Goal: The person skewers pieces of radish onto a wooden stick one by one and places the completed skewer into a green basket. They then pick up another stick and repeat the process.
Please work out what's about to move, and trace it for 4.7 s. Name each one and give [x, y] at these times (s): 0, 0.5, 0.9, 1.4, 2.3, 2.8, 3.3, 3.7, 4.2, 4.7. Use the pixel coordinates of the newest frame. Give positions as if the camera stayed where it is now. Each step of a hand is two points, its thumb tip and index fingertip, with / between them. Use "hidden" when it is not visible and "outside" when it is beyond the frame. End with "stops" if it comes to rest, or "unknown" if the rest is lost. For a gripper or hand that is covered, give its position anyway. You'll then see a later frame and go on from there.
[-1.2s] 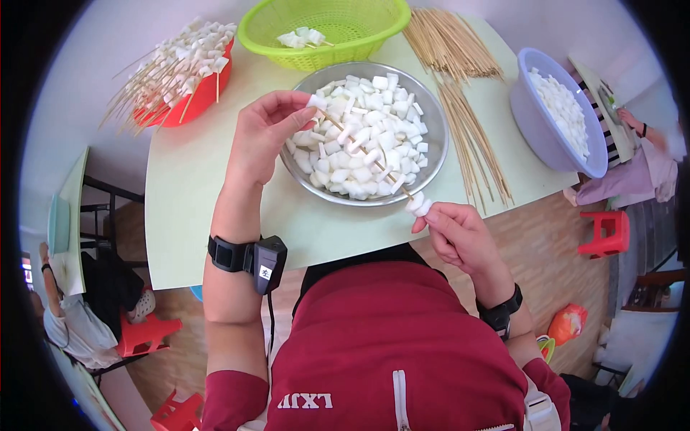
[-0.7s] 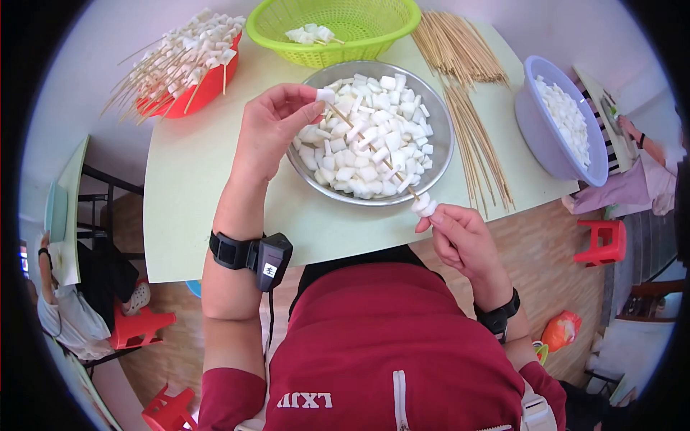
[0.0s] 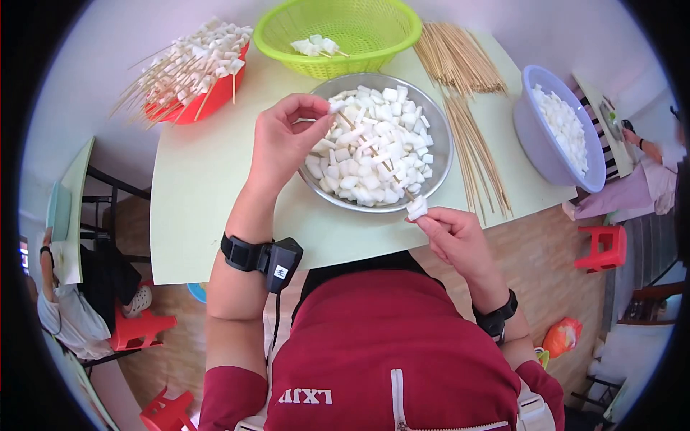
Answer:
wooden skewer with radish pieces: [378, 159] [381, 155] [381, 153] [412, 150] [384, 163] [385, 161] [385, 159] [383, 155] stops
white radish piece: [336, 106] [348, 108] [346, 104] [350, 115] [355, 132] [357, 129] [355, 123] [352, 117] stops
right hand: [428, 215]/[411, 221] [420, 213]/[402, 220] [419, 212]/[402, 215] [452, 204]/[433, 212] [438, 220]/[422, 234] [437, 220]/[423, 232] [435, 218]/[424, 226] [433, 211]/[414, 220] [426, 210]/[410, 225] [425, 209]/[406, 220]

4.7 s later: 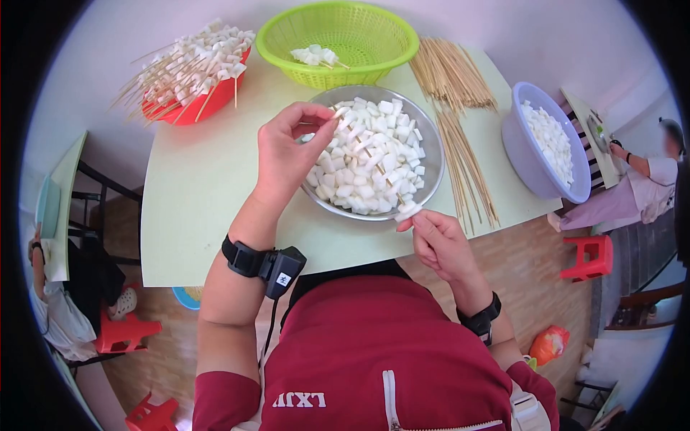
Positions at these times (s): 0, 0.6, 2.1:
wooden skewer with radish pieces: [375, 163] [372, 163] [329, 65]
white radish piece: [348, 125] [341, 117] [313, 9]
white radish piece: [340, 113] [334, 108] outside
left hand: [333, 124]/[329, 117] [328, 120]/[323, 112] [332, 115]/[340, 107]
right hand: [419, 218]/[400, 228] [422, 218]/[402, 222] [357, 160]/[345, 167]

